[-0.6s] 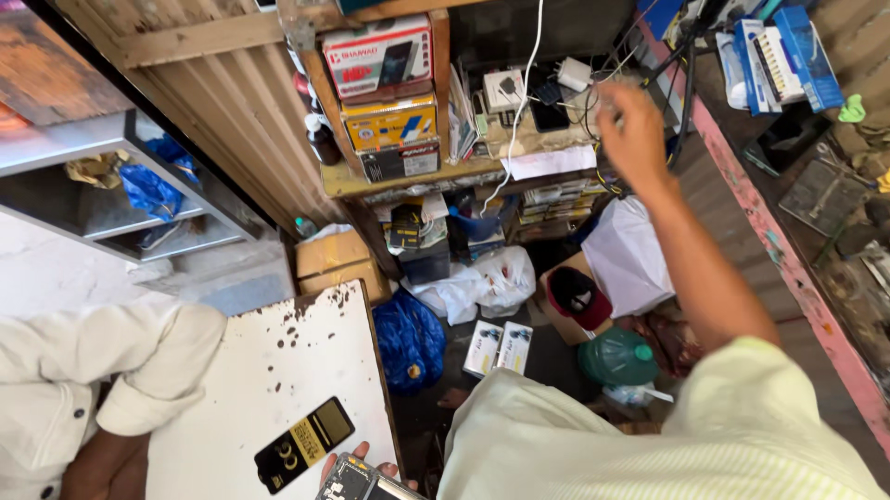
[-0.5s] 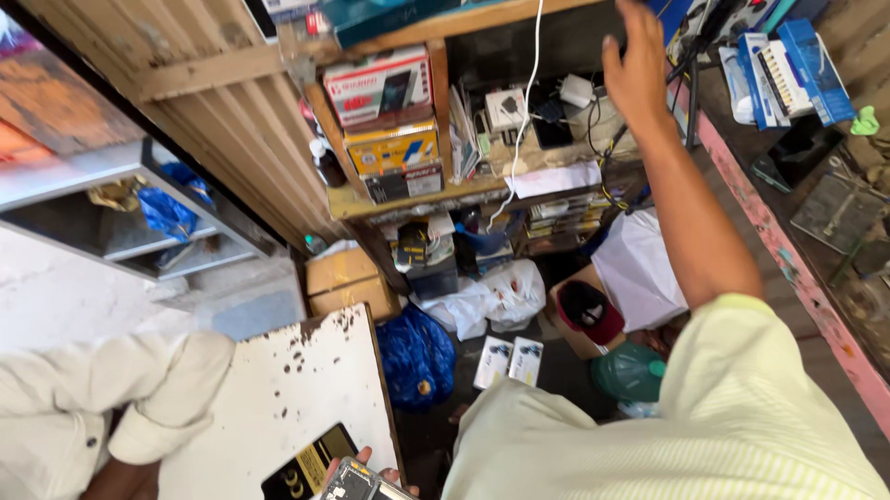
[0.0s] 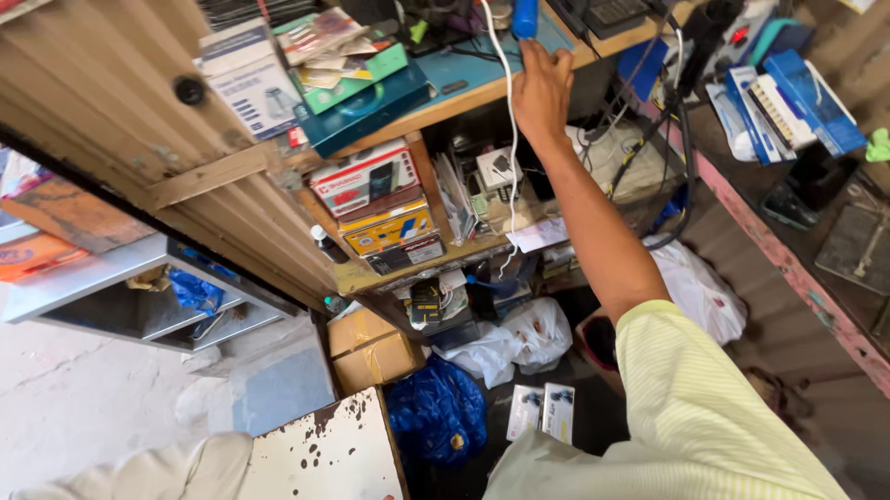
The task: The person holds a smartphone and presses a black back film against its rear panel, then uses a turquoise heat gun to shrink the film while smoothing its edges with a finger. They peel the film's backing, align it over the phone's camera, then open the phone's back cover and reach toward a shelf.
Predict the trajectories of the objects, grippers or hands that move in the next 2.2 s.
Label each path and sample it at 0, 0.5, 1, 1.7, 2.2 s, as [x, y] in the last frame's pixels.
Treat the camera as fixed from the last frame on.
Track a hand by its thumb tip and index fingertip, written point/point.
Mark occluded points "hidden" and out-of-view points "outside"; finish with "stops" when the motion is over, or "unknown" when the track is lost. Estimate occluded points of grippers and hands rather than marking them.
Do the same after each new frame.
smartphone with exposed internals: outside [380, 481] [419, 478] outside outside
right hand: [522, 69]/[520, 33] [609, 258]/[612, 239] [676, 418]/[680, 400] [698, 428]/[699, 413] [665, 442]/[662, 428]

